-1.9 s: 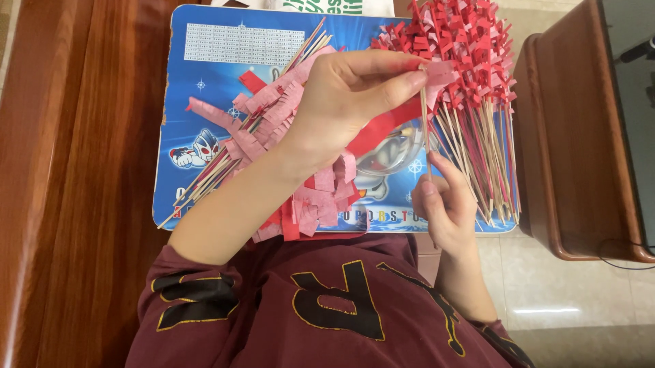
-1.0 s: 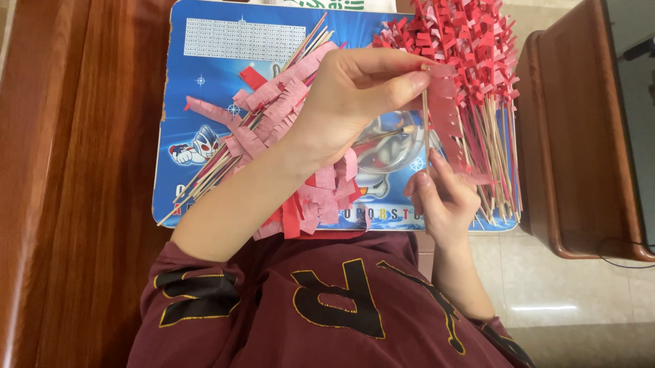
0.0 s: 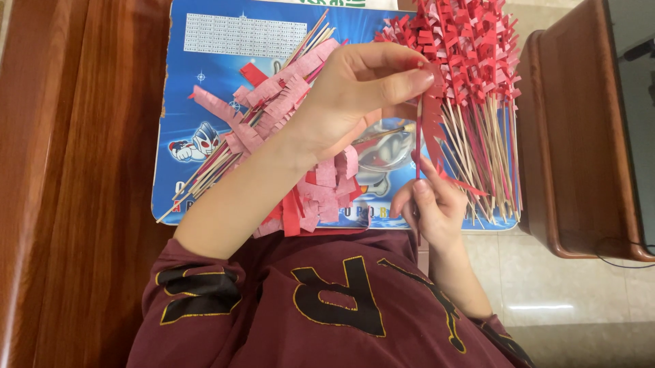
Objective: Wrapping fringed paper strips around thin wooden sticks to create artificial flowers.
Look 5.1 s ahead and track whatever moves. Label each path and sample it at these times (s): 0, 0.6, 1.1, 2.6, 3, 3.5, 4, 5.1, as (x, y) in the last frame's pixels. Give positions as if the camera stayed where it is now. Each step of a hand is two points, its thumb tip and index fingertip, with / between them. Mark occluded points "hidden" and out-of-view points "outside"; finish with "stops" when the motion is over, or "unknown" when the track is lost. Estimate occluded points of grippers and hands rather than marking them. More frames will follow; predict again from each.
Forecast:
thin wooden stick, dyed red on one side: (419, 151) (415, 157) (417, 156) (425, 135) (427, 135) (426, 133) (402, 124) (422, 125)
red and pink fringed paper strip: (431, 131) (423, 132) (429, 120) (438, 105) (439, 100) (437, 102) (409, 78) (430, 85)
left hand: (413, 81)/(431, 68) (406, 82)/(425, 76) (408, 81)/(428, 73) (412, 91)/(432, 82) (415, 98)/(435, 94) (416, 105)/(437, 107) (391, 77)/(404, 64) (413, 113)/(428, 101)
right hand: (423, 183)/(420, 152) (425, 186)/(403, 164) (425, 179)/(405, 160) (428, 169)/(412, 156) (436, 169)/(410, 164) (434, 164)/(410, 160) (409, 167)/(395, 156) (430, 162)/(406, 159)

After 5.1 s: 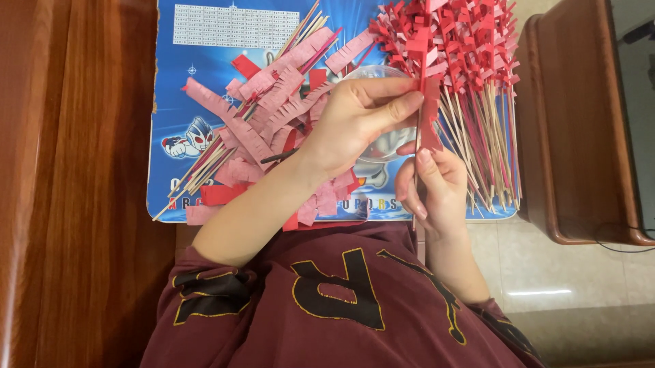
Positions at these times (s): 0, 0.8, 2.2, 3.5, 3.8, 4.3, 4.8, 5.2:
thin wooden stick, dyed red on one side: (420, 114) (407, 103) (358, 103) (373, 104) (382, 104) (388, 105) stops
red and pink fringed paper strip: (427, 72) (409, 68) (349, 65) (354, 63) (366, 63) (378, 64) (388, 68) (386, 68)
left hand: (410, 102)/(425, 88) (401, 98)/(409, 85) (347, 82)/(351, 78) (354, 82)/(362, 76) (365, 92)/(380, 86) (381, 113)/(396, 106) (389, 118)/(405, 111) (382, 115)/(392, 106)
right hand: (428, 152)/(403, 150) (416, 148)/(405, 131) (405, 127)/(387, 98) (386, 136)/(384, 124) (393, 137)/(391, 123) (397, 141)/(392, 130) (405, 144)/(390, 137) (402, 143)/(389, 137)

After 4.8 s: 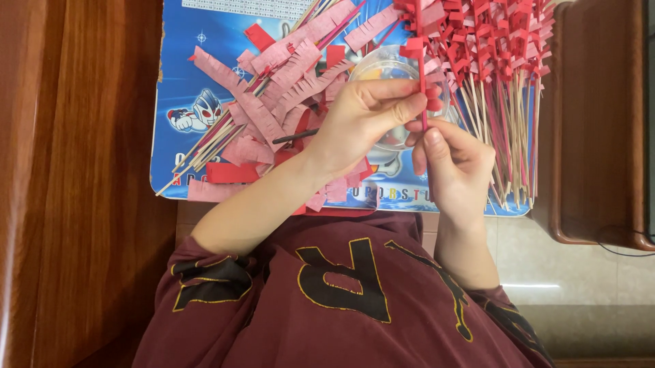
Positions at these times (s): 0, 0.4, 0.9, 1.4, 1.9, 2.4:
thin wooden stick, dyed red on one side: (423, 90) (422, 90) (418, 86) (420, 80) (423, 78) (487, 83)
red and pink fringed paper strip: (421, 46) (420, 47) (415, 48) (417, 50) (422, 51) (490, 41)
left hand: (417, 103)/(435, 96) (411, 99)/(423, 89) (412, 108)/(423, 101) (412, 119)/(430, 117) (418, 124)/(433, 119) (383, 79)/(406, 57)
right hand: (429, 131)/(413, 123) (427, 131)/(413, 123) (429, 141)/(411, 136) (439, 152)/(414, 158) (443, 149)/(421, 162) (492, 137)/(471, 133)

